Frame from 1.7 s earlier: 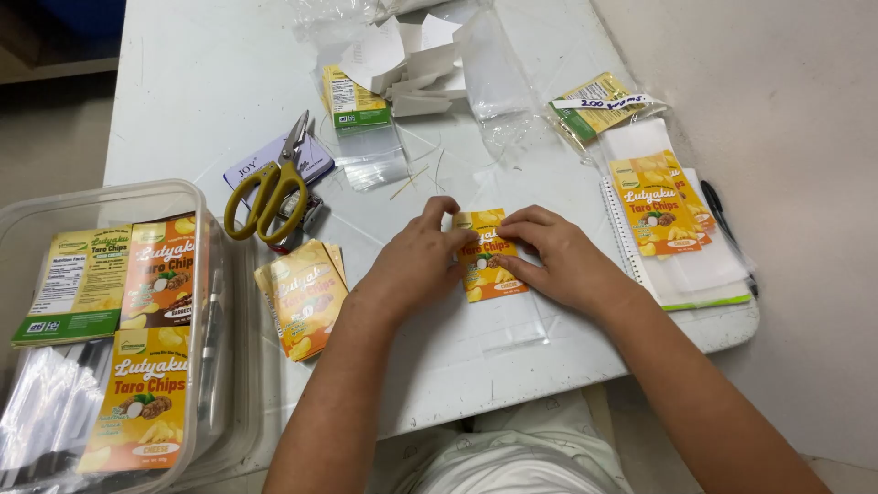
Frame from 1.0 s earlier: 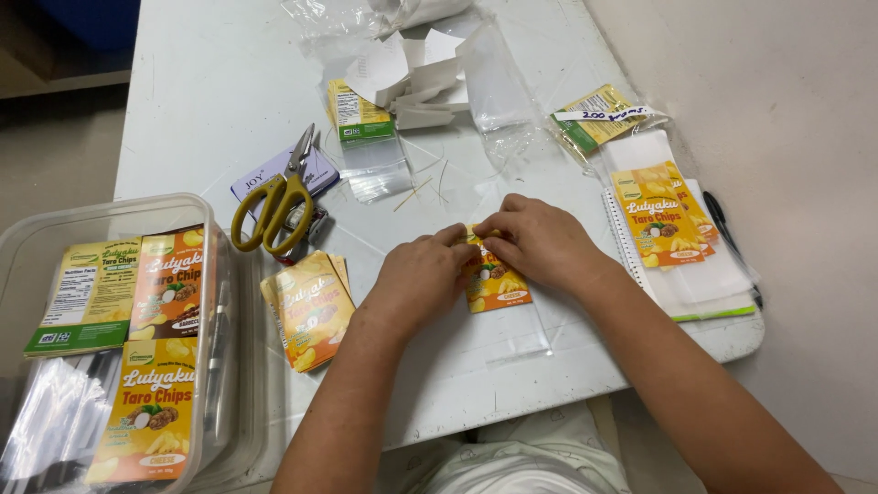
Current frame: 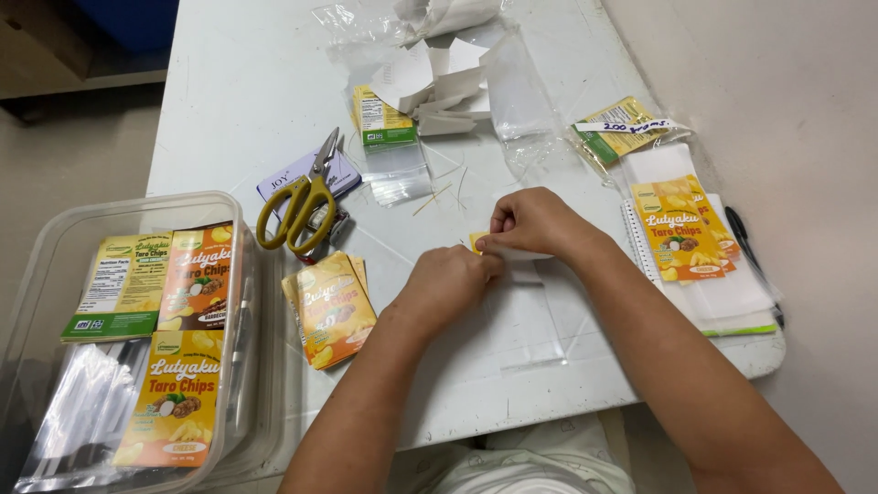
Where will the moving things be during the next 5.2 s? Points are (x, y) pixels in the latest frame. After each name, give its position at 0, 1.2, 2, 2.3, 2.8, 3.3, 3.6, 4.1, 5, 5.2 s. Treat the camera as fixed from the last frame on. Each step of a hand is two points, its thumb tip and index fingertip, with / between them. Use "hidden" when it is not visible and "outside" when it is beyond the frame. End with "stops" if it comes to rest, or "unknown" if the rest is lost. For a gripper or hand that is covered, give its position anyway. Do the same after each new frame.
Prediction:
clear pouch with yellow taro chips label: (513, 269) (510, 270) (675, 229) (683, 229) stops
white backing paper: (519, 266) (400, 157) (390, 155) stops
bunch of yellow taro chips labels: (331, 309) (331, 309) (331, 309) (331, 309) (330, 310) (373, 258) (359, 279) (351, 314) stops
left hand: (481, 281)/(486, 285) (418, 194)/(383, 141) (358, 182)/(323, 138) (279, 173)/(275, 145) (236, 184)/(235, 155) (213, 183)/(214, 157) (229, 182)/(227, 156) (249, 178)/(246, 154) (303, 174)/(304, 153) (306, 174)/(309, 153)
right hand: (488, 247)/(500, 238) (516, 318)/(533, 219) (690, 239)/(705, 194) (460, 305)/(449, 268) (356, 331)/(361, 266) (406, 274)/(404, 267) (393, 297)/(390, 265) (414, 282)/(411, 245) (532, 136)/(534, 119) (528, 133)/(531, 124)

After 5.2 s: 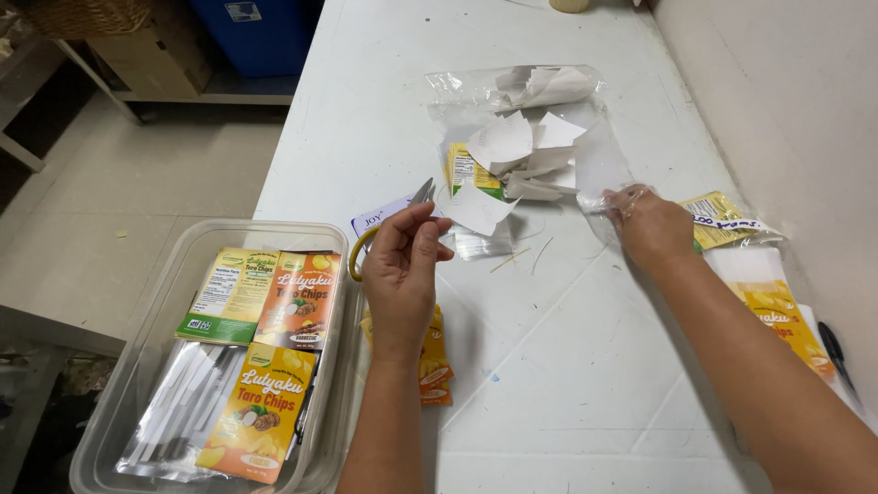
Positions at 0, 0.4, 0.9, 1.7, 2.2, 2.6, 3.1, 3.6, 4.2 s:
clear plastic pouch: hidden hidden hidden (616, 187) (700, 251) (504, 365) (487, 385) (491, 380) (585, 400)
clear plastic pouches: hidden hidden hidden hidden (701, 249) (502, 363) (484, 385) (484, 381) (482, 392)
left hand: (428, 227)/(432, 209) (433, 228)/(438, 209) (438, 229)/(443, 211) (440, 230)/(447, 215) (416, 226)/(424, 211) (403, 229)/(412, 214) (397, 229)/(405, 215) stops
right hand: (615, 211)/(617, 203) (617, 203)/(614, 200) (621, 205)/(637, 208) (646, 203)/(650, 201) (791, 249)/(769, 238) (545, 431)/(521, 409) (486, 479)/(480, 471) (500, 481)/(482, 464) (600, 486)/(594, 472)

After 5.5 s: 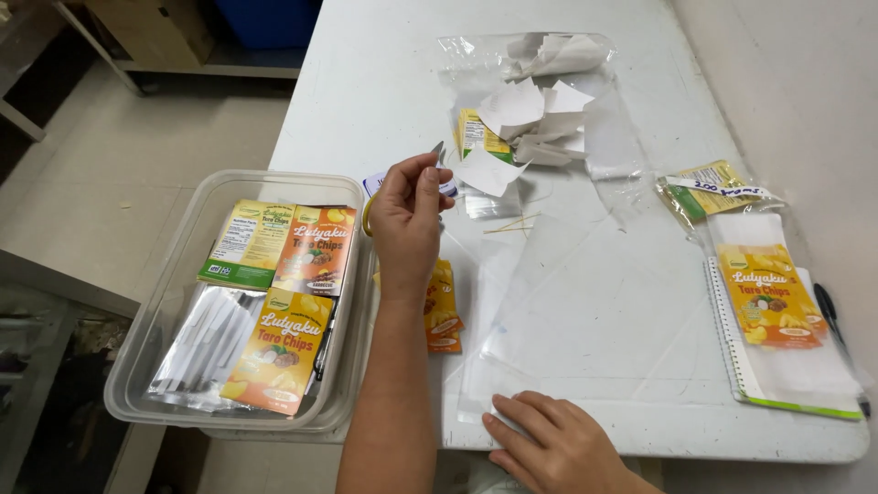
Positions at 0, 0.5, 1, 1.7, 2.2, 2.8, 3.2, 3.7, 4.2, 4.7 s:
clear plastic pouch: (532, 309) (527, 310) (505, 320) (474, 342) (480, 338) (551, 331) (540, 346) (510, 327) (528, 326) (621, 306)
clear plastic pouches: (491, 329) (491, 329) (491, 329) (471, 342) (474, 340) (500, 319) stops
left hand: (429, 172)/(436, 161) (432, 174)/(438, 163) (437, 177)/(444, 165) (437, 177)/(444, 165) (439, 177)/(447, 166) (442, 178)/(448, 165) (446, 180)/(451, 169) (435, 263)/(431, 247) (437, 344)/(427, 305) (409, 337)/(430, 311)
right hand: (488, 450)/(490, 423) (505, 398)/(519, 326) (542, 365)/(519, 334) (470, 446)/(465, 392) (487, 427)/(466, 405) (604, 391)/(584, 364) (563, 406)/(556, 360) (536, 372)/(534, 312) (557, 358)/(545, 330) (631, 402)/(621, 363)

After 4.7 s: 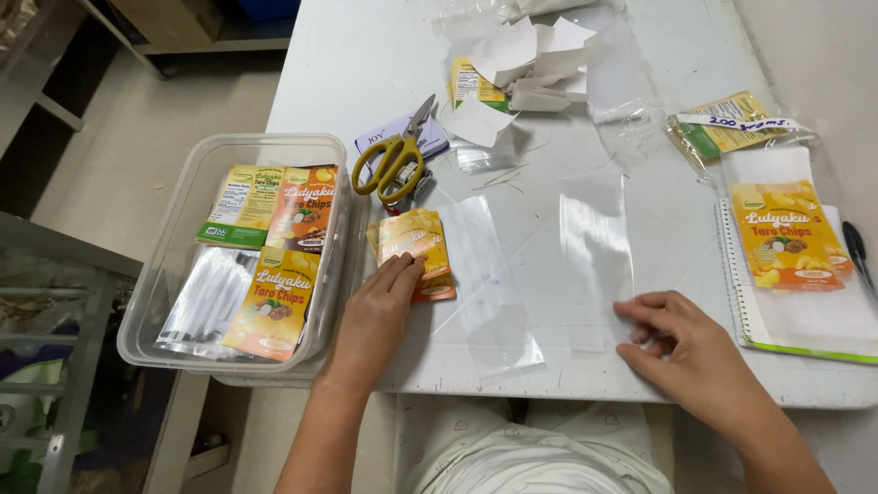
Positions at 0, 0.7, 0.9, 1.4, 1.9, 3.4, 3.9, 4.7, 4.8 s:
yellow taro chips label: (414, 247) (597, 338) (596, 352) (601, 340) (610, 355) stops
left hand: (399, 292)/(418, 266) (543, 312)/(541, 275) (561, 308)/(559, 304) (555, 292)/(561, 292) (564, 310)/(571, 310) (558, 320)/(560, 321) (563, 312)/(559, 316) stops
right hand: (624, 350)/(615, 312) (592, 317)/(581, 304) (580, 330)/(576, 316) (594, 290)/(578, 294) (571, 314)/(574, 306) (570, 317)/(574, 317) (576, 315)/(576, 313) stops

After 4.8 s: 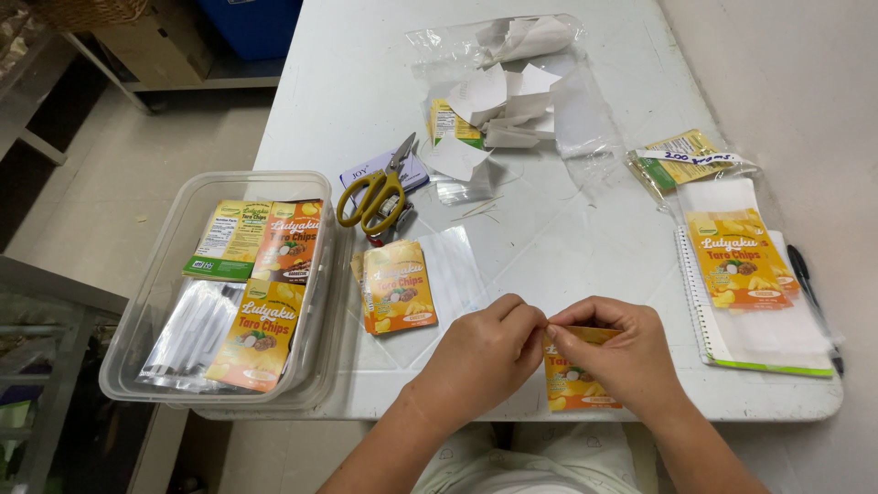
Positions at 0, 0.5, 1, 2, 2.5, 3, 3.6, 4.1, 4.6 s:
yellow taro chips label: (582, 368) (584, 371) (583, 371) (589, 366) (588, 365) (580, 320) (534, 281) (545, 278) (549, 281)
left hand: (538, 329)/(533, 333) (531, 334)/(542, 337) (535, 326)/(541, 335) (540, 326)/(545, 331) (542, 325)/(542, 333) (532, 321)/(537, 326) (542, 323)/(547, 329) (562, 316)/(560, 314) (558, 317)/(557, 315)
right hand: (554, 332)/(550, 331) (549, 334)/(553, 333) (550, 341)/(552, 331) (554, 336)/(554, 330) (554, 336)/(553, 329) (552, 328)/(599, 246) (571, 327)/(573, 305) (583, 315)/(577, 299) (579, 316)/(572, 301)

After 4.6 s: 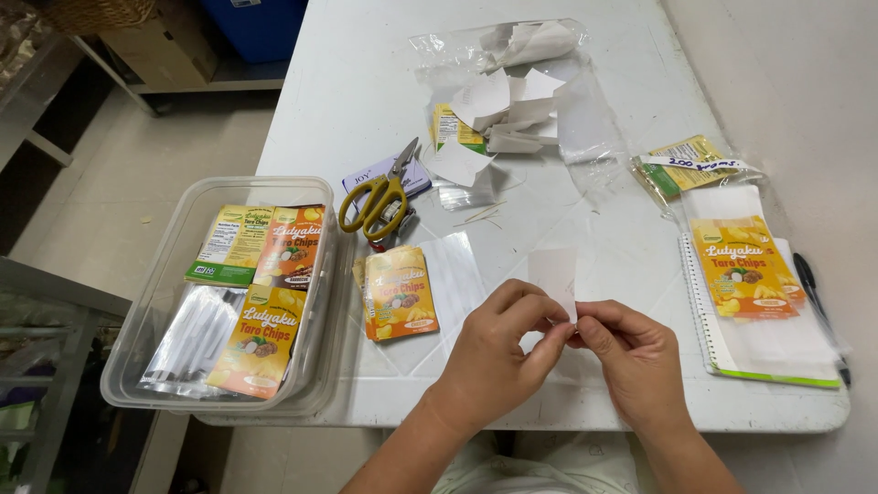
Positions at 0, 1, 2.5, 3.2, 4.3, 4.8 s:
yellow taro chips label: (553, 288) (560, 277) (584, 292) (585, 348) (578, 287) (579, 289)
left hand: (562, 326)/(561, 323) (581, 334)/(559, 316) (590, 344)/(574, 297) (570, 334)/(577, 306) (549, 278)/(560, 269) (552, 302)/(560, 272)
right hand: (583, 324)/(577, 308) (578, 328)/(573, 324) (611, 311)/(596, 280) (591, 327)/(586, 317) (585, 290)/(602, 276) (590, 307)/(591, 281)

